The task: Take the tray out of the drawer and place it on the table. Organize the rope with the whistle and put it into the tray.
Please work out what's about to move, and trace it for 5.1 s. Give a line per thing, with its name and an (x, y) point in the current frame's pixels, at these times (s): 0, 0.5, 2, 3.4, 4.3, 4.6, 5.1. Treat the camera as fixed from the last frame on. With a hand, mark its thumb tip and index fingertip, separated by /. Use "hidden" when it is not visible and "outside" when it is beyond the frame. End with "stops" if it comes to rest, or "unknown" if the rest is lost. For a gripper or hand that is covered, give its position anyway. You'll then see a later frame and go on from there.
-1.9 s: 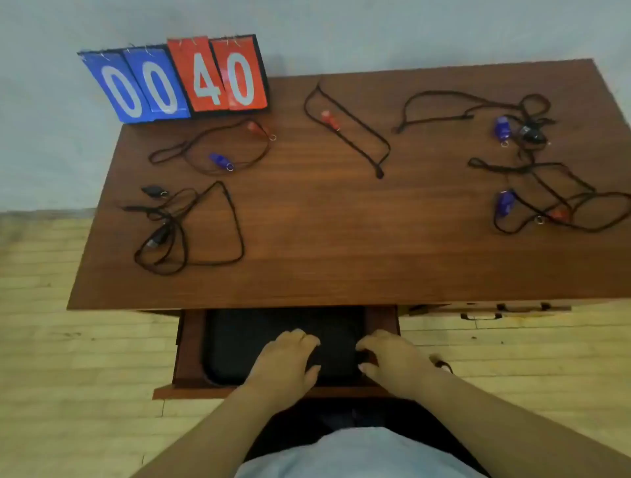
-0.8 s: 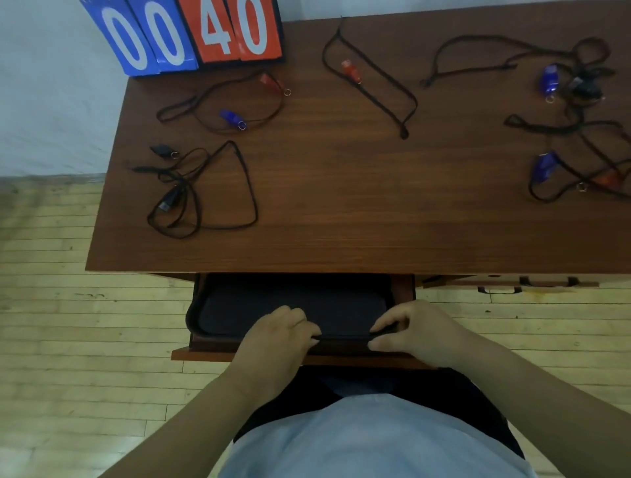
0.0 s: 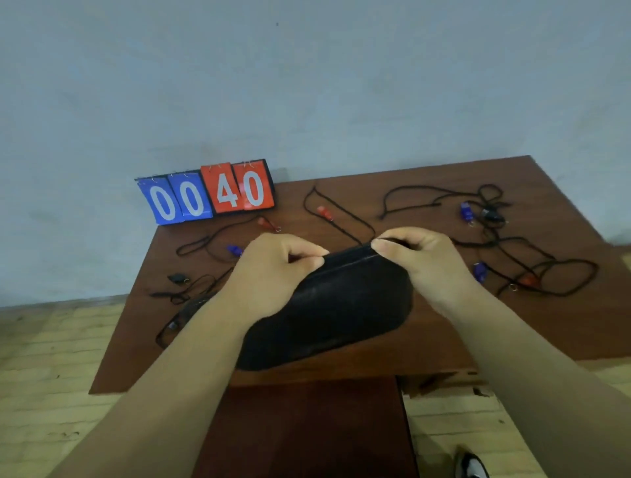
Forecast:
black plastic tray: (306, 310) (329, 313) (346, 308) stops
red whistle: (527, 280) (527, 280) (527, 280) (523, 249) (445, 264) (463, 256) (395, 260)
blue whistle: (479, 271) (479, 271) (479, 271) (469, 251) (390, 265) (384, 260) (359, 265)
black lanyard cord: (540, 278) (540, 278) (540, 278) (494, 278) (476, 277) (487, 273) (487, 273)
left hand: (316, 257)/(330, 251) (364, 322)/(373, 311) (382, 324)/(381, 307) (468, 254)/(467, 237) (401, 267)/(398, 258) (388, 262)/(392, 251) (365, 269)/(370, 256)
right hand: (378, 243)/(373, 245) (421, 330)/(409, 324) (436, 325)/(435, 317) (515, 252)/(513, 242) (442, 262)/(438, 256) (460, 254)/(458, 248) (393, 264)/(393, 257)

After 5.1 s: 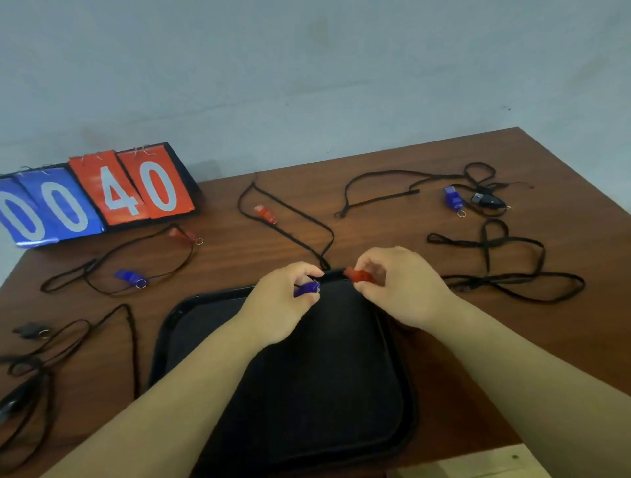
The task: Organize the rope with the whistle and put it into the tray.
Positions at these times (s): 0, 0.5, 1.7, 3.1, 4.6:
red whistle: (360, 276) (350, 288) (351, 288) stops
blue whistle: (307, 289) (306, 307) (302, 300) (317, 295) (331, 299)
left hand: (316, 294)/(323, 272) (318, 310)/(326, 301) (301, 295)/(322, 271) (310, 281)/(312, 275) (325, 292)/(327, 272)
right hand: (357, 282)/(356, 272) (350, 301)/(350, 286) (341, 286)/(340, 266) (328, 293)/(331, 288) (338, 305)/(338, 284)

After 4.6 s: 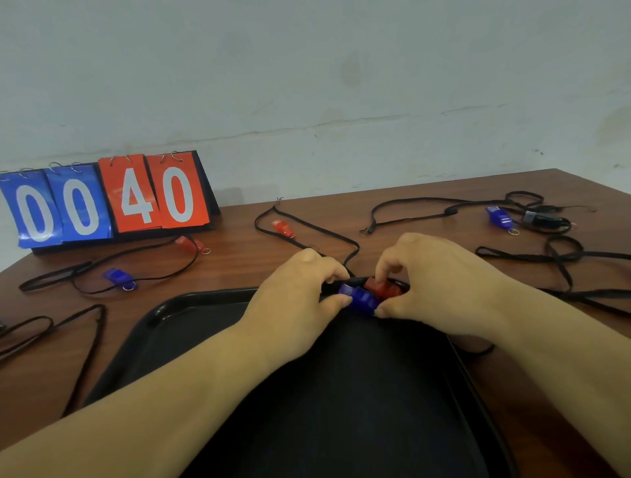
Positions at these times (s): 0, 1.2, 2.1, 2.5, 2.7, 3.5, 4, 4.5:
blue whistle: (500, 218) (500, 218) (500, 218) (510, 218) (506, 220) (344, 232) (242, 308) (251, 355)
black whistle: (543, 220) (543, 220) (542, 218) (542, 217) (536, 220) (410, 207) (314, 284) (311, 300)
left hand: (350, 295)/(354, 271) (364, 294)/(357, 264) (458, 211)/(445, 187) (519, 224)/(510, 198) (506, 226)/(502, 213) (350, 255)/(340, 249) (278, 322)/(273, 305) (298, 339)/(290, 312)
right hand: (368, 311)/(367, 285) (380, 303)/(370, 276) (511, 205)/(510, 186) (547, 221)/(538, 210) (542, 223)/(538, 214) (411, 218)/(401, 203) (321, 292)/(313, 278) (316, 307)/(308, 291)

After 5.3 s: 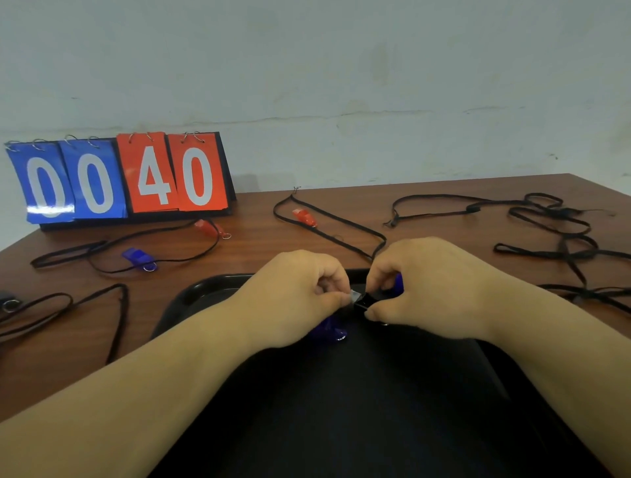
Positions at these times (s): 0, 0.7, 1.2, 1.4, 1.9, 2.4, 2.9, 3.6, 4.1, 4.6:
blue whistle: (326, 332) (326, 332) (326, 332) (326, 332) (326, 332) (326, 317) (348, 299) (350, 288) stops
black whistle: (363, 301) (377, 290) (377, 284) (377, 281) (367, 283) stops
left hand: (350, 296)/(351, 296) (353, 295)/(369, 278) (354, 291)/(368, 265) (354, 290)/(369, 261) (327, 322)/(338, 289) (320, 320)/(331, 300) (332, 307)/(349, 287) (338, 308)/(351, 272) (339, 309)/(353, 270) (298, 248)/(304, 213)
right hand: (359, 313)/(364, 293) (390, 299)/(378, 288) (383, 300)/(378, 285) (383, 297)/(381, 277) (360, 307)/(357, 285) (340, 327)/(341, 309) (356, 305)/(358, 292) (358, 293)/(353, 279) (363, 290)/(358, 275) (323, 256)/(326, 243)

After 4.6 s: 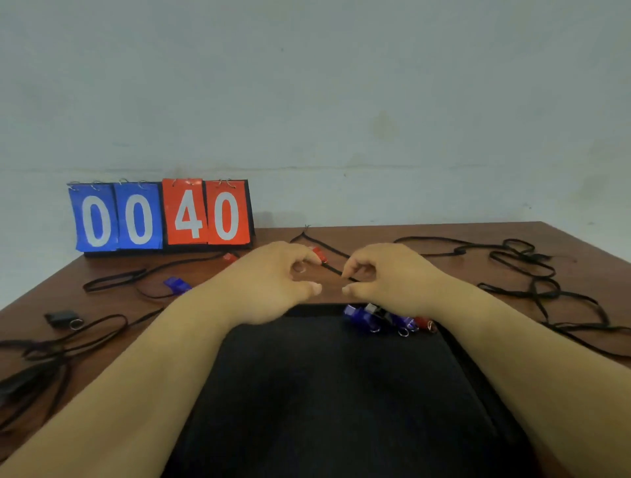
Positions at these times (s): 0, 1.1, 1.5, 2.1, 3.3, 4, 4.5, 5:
blue whistle: (177, 286) (185, 285) (159, 252) (249, 288) (314, 369) stops
red whistle: (231, 258) (231, 256) (234, 224) (271, 217) (342, 308) (337, 328) (337, 321) (337, 315)
black lanyard cord: (153, 275) (153, 275) (197, 274) (168, 281) stops
left hand: (323, 285)/(326, 257) (188, 284)/(185, 277) (166, 248)/(153, 240) (245, 290)/(245, 276) (327, 313)/(335, 299) (328, 326)/(334, 315) (326, 320)/(327, 313) (327, 317)/(332, 311)
right hand: (340, 291)/(342, 280) (228, 263)/(225, 253) (227, 218)/(232, 218) (272, 209)/(265, 219) (342, 326)/(342, 305) (346, 333)/(348, 330) (347, 327)/(347, 327) (346, 322)/(343, 320)

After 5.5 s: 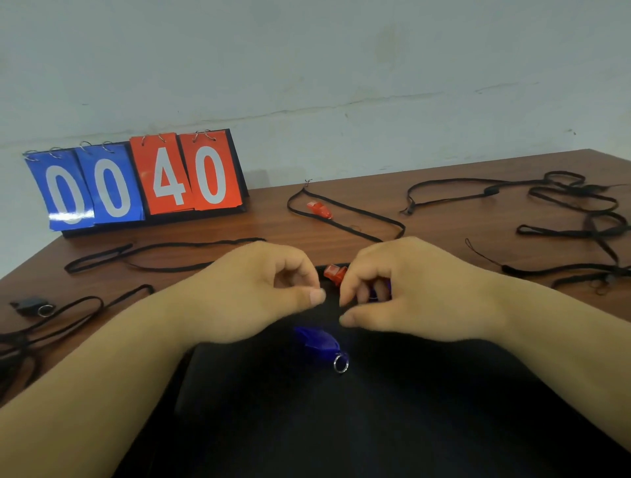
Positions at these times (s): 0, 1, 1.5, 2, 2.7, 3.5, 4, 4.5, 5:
blue whistle: (320, 344) (334, 265) (325, 315) (317, 299) (320, 295) (319, 286) stops
left hand: (326, 293)/(323, 294) (313, 264)/(322, 253) (316, 320)/(326, 302) (308, 297)/(317, 275) (317, 295)/(324, 278) (315, 284)/(313, 273) (313, 285)/(312, 273) (295, 268)/(291, 252) (227, 241)/(220, 223)
right hand: (341, 318)/(342, 306) (340, 283)/(331, 258) (339, 329)/(348, 325) (339, 315)/(329, 308) (338, 316)/(332, 308) (338, 311)/(322, 291) (340, 305)/(323, 284) (335, 268)/(328, 253) (311, 207)/(313, 204)

